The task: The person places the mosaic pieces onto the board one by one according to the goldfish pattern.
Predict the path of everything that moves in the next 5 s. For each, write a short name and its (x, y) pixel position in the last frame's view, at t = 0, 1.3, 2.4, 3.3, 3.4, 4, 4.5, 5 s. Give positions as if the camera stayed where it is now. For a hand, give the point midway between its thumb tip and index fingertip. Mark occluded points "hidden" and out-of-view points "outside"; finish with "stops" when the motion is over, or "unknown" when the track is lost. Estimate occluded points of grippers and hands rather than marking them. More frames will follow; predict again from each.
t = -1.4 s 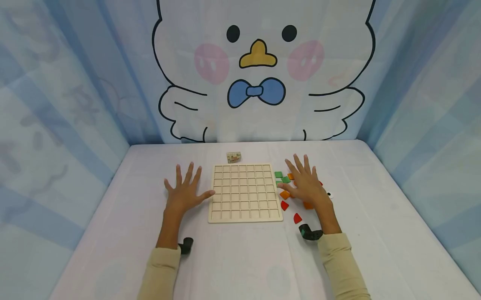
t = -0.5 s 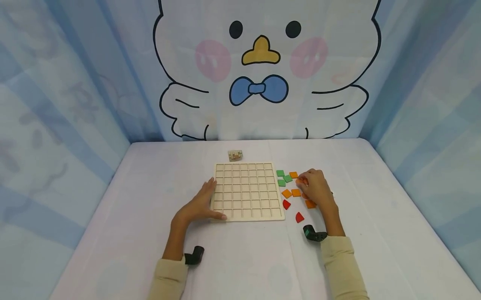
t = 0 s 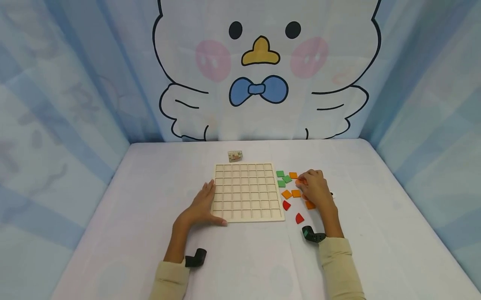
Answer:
round orange mosaic piece: (298, 182) (299, 183) (283, 181) (242, 181) (238, 182) (223, 180) (219, 180) (218, 180)
right hand: (298, 182) (299, 182) (282, 181) (241, 180) (238, 180) (223, 178) stops

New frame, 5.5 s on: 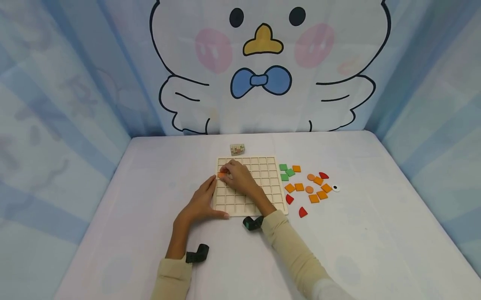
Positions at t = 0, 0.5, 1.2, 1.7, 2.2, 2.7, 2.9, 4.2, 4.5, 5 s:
right hand: (222, 173) (223, 174) (227, 172) (239, 165) (267, 162) (297, 165) (303, 168) (312, 176) stops

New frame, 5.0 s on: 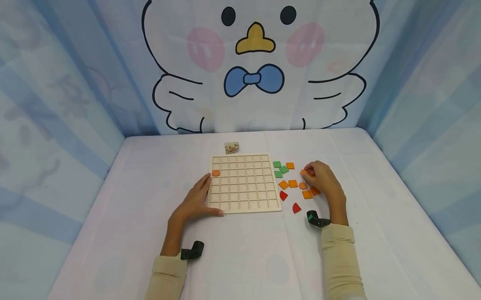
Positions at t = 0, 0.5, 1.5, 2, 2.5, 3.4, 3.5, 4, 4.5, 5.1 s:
round orange mosaic piece: (304, 172) (293, 169) (245, 177) (225, 184) (217, 188) stops
right hand: (304, 173) (293, 170) (245, 177) (225, 183) (219, 187) (217, 187) (217, 186) (217, 187) (217, 187) (224, 182)

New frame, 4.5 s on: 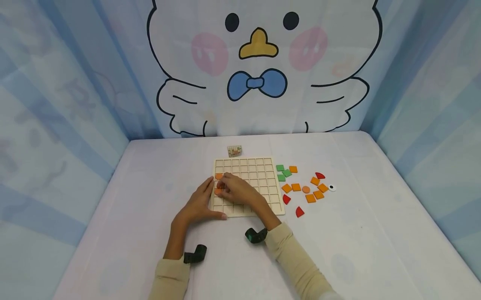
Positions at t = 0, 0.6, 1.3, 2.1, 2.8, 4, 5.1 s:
round orange mosaic piece: (306, 189) (306, 189) (306, 189) hidden hidden (306, 190) (289, 188)
right hand: (220, 190) (227, 186) (245, 181) (278, 177) (300, 185) (306, 189) (288, 187)

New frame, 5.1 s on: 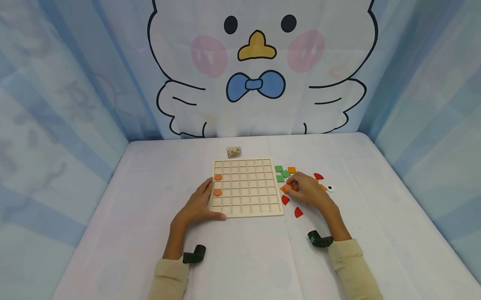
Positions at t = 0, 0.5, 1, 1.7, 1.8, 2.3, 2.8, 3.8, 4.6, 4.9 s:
round orange mosaic piece: (288, 187) (269, 188) (253, 190) (232, 195) (230, 196) (227, 200) stops
right hand: (287, 188) (268, 187) (253, 189) (233, 194) (231, 196) (227, 198) (226, 199) (227, 200) (240, 189) (251, 183)

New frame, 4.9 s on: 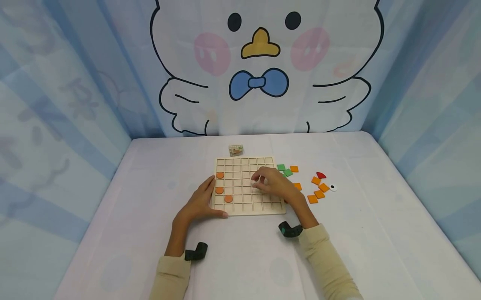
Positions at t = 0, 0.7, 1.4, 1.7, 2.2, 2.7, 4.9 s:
red quarter-circle mosaic piece: (287, 198) (287, 198) (286, 198) (287, 198) (287, 194) (287, 193) (247, 178)
right hand: (254, 182) (282, 180) (287, 195) (287, 197) (288, 194) (289, 193) (248, 178)

